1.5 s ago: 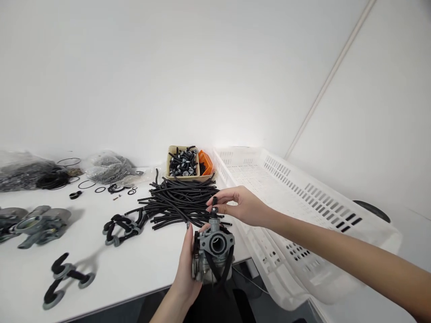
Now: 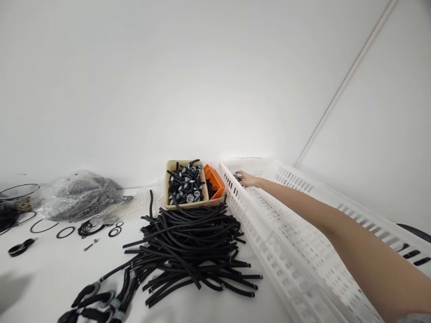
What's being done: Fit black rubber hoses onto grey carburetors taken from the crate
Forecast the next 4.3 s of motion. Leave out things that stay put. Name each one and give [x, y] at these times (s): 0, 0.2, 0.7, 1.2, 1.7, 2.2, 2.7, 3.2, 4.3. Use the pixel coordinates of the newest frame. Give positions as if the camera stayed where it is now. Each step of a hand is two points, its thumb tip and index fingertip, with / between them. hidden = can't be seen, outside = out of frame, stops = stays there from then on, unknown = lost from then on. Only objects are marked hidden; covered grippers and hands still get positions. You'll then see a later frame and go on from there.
grey carburetor with black hose: [238, 178] [240, 180] [239, 181] [244, 186] stops
right hand: [235, 185]/[233, 173] [235, 187]/[233, 175] [235, 188]/[231, 176] [255, 164]/[255, 160] [183, 191]/[182, 204] [205, 281]/[204, 277] unknown

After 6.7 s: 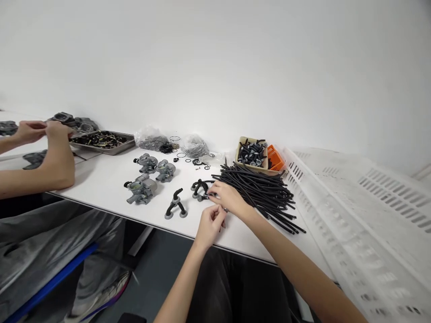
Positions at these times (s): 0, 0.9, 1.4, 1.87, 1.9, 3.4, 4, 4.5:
metal cap with black elbow tube: hidden [207, 191] [209, 165] [209, 186] [209, 187] [218, 185] [224, 184] [223, 174]
right hand: [212, 196]/[208, 195] [210, 195]/[207, 195] [211, 166]/[208, 160] [206, 188]/[204, 187] [206, 188]/[204, 187] [223, 182]/[217, 184] [228, 183]/[228, 184] [225, 172]/[222, 172]

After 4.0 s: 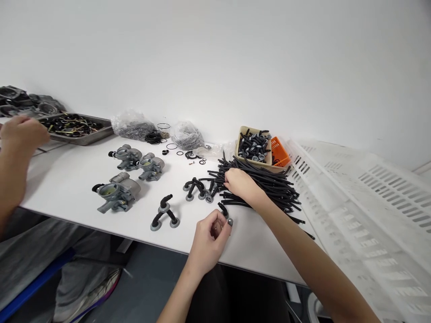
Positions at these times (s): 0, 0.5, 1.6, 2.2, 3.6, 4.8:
metal cap with black elbow tube: [223, 183] [222, 173] [203, 171] [203, 172] [196, 177] [196, 177]
left hand: [230, 221]/[225, 231] [230, 221]/[225, 230] [211, 207]/[213, 198] [210, 205]/[210, 193] [210, 209]/[213, 201] [210, 208]/[212, 199]
right hand: [227, 182]/[227, 183] [225, 170]/[221, 169] [205, 168]/[201, 168] [203, 170]/[199, 170] [195, 174]/[192, 177] [195, 175]/[192, 177]

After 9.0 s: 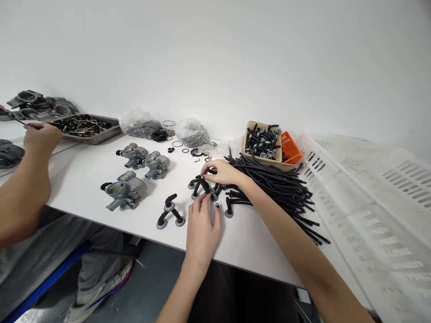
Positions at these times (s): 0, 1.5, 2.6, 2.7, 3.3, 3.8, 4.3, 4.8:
metal cap with black elbow tube: [207, 172] [211, 176] [203, 172] [203, 172] [205, 173] [204, 163] [203, 175] [200, 177]
right hand: [206, 176]/[200, 176] [212, 180]/[204, 180] [205, 174]/[196, 175] [205, 174]/[196, 176] [207, 175]/[198, 178] [206, 164]/[192, 160] [207, 173]/[193, 173] [205, 175]/[192, 176]

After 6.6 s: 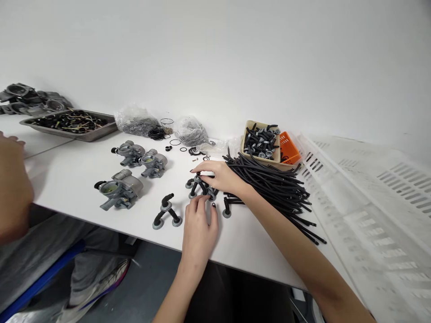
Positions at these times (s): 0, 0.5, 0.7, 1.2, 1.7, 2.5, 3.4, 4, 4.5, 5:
metal cap with black elbow tube: [227, 208] [227, 208] [227, 208] [216, 208] [208, 213] stops
metal cap with black elbow tube: hidden [211, 194] [211, 194] [211, 194] [211, 194] [216, 187] [220, 196] stops
left hand: [212, 206]/[213, 196] [212, 206]/[212, 196] [211, 206]/[212, 199] [214, 218]/[216, 214] [212, 220]/[202, 214] [209, 218]/[203, 218] [211, 219]/[204, 216] [100, 192]/[79, 188] [104, 202]/[99, 214] unknown
right hand: [202, 175]/[189, 175] [211, 171]/[201, 164] [227, 180]/[223, 181] [220, 212]/[214, 209] [222, 196]/[215, 194] [221, 190]/[217, 189] [216, 195]/[219, 196] [219, 198]/[215, 192] [229, 197]/[221, 188] [296, 203]/[290, 197]

